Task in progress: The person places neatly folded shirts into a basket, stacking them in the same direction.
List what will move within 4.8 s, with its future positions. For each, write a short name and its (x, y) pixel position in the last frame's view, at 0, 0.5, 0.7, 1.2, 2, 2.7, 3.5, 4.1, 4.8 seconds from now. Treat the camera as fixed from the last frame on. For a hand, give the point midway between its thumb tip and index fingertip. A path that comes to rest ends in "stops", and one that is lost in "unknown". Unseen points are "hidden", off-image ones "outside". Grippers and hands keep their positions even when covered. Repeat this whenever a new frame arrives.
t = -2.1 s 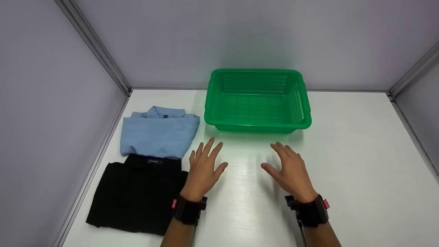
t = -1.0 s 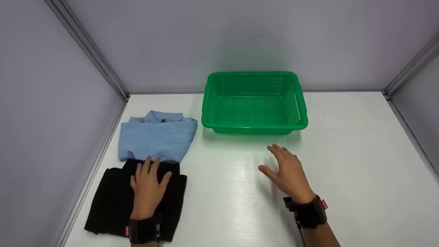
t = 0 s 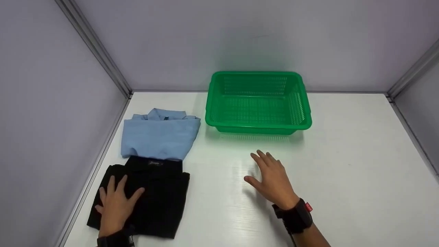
folded black collared shirt: (141, 198) (141, 198) (141, 198) (141, 198) (141, 198) (141, 198) (142, 198) (145, 198) (150, 200)
left hand: (137, 180) (139, 181) (139, 181) (139, 182) (139, 183) (139, 188) (141, 188) (144, 188) (149, 191)
right hand: (249, 164) (224, 171) (202, 180) (169, 198) (155, 199) (152, 201) (154, 202) (157, 203) (162, 205)

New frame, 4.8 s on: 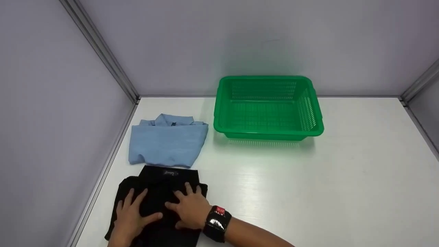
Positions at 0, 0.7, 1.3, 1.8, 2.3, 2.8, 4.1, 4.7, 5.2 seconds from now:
folded black collared shirt: (158, 209) (164, 211) (168, 212) (172, 212) (176, 212) (182, 213) (192, 214) stops
left hand: (157, 199) (162, 202) (166, 203) (171, 203) (175, 203) (181, 203) (191, 207) (188, 210) (184, 213)
right hand: (170, 214) (176, 216) (180, 218) (185, 219) (189, 219) (194, 219) (206, 221) (206, 223) (200, 222)

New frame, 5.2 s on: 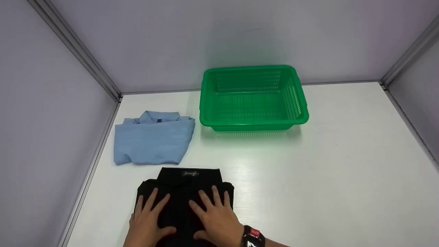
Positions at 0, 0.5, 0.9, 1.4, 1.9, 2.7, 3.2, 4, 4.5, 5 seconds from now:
folded black collared shirt: (185, 211) (185, 211) (185, 210) (190, 209) (196, 208) (207, 206) (210, 206) (217, 205) (221, 204) (224, 203)
left hand: (175, 210) (177, 208) (178, 208) (183, 207) (189, 207) (200, 205) (203, 204) (210, 203) (214, 202) (217, 201)
right hand: (191, 217) (189, 217) (190, 217) (196, 216) (202, 215) (213, 213) (216, 212) (224, 211) (227, 211) (231, 209)

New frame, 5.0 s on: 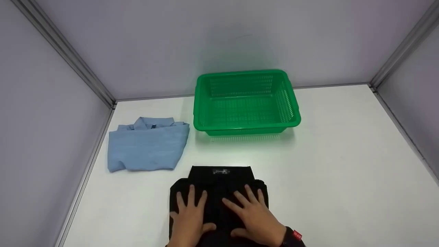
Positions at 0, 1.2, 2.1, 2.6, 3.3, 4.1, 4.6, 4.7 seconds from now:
folded black collared shirt: (219, 207) (228, 204) (237, 202) (242, 201) (243, 197) (244, 188) (243, 183) (243, 183)
left hand: (212, 206) (222, 204) (231, 202) (235, 201) (237, 197) (237, 187) (236, 181) (236, 181)
right hand: (226, 214) (235, 211) (245, 209) (249, 208) unknown

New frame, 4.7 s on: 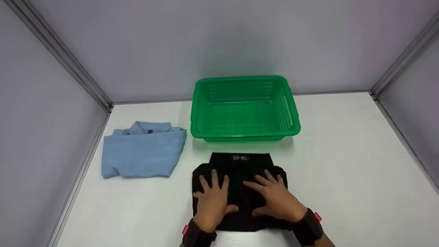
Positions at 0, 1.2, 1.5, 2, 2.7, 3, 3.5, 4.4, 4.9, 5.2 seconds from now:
left hand: (233, 190) (229, 188) (231, 188) (232, 189) (233, 191) (231, 191) (227, 192) (227, 192) (226, 189) (209, 176)

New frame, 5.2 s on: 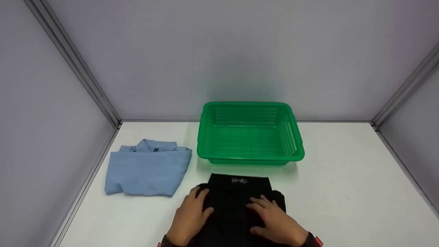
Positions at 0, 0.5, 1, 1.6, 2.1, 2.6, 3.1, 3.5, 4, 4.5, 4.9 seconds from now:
folded black collared shirt: (238, 215) (238, 216) (241, 216) (245, 217) (246, 216) (247, 215) (248, 214) (248, 211) (249, 202) (250, 188) (252, 184)
left hand: (212, 198) (206, 197) (207, 194) (212, 196) (215, 195) (216, 193) (215, 190) (215, 188) (212, 182) (214, 182) (218, 186)

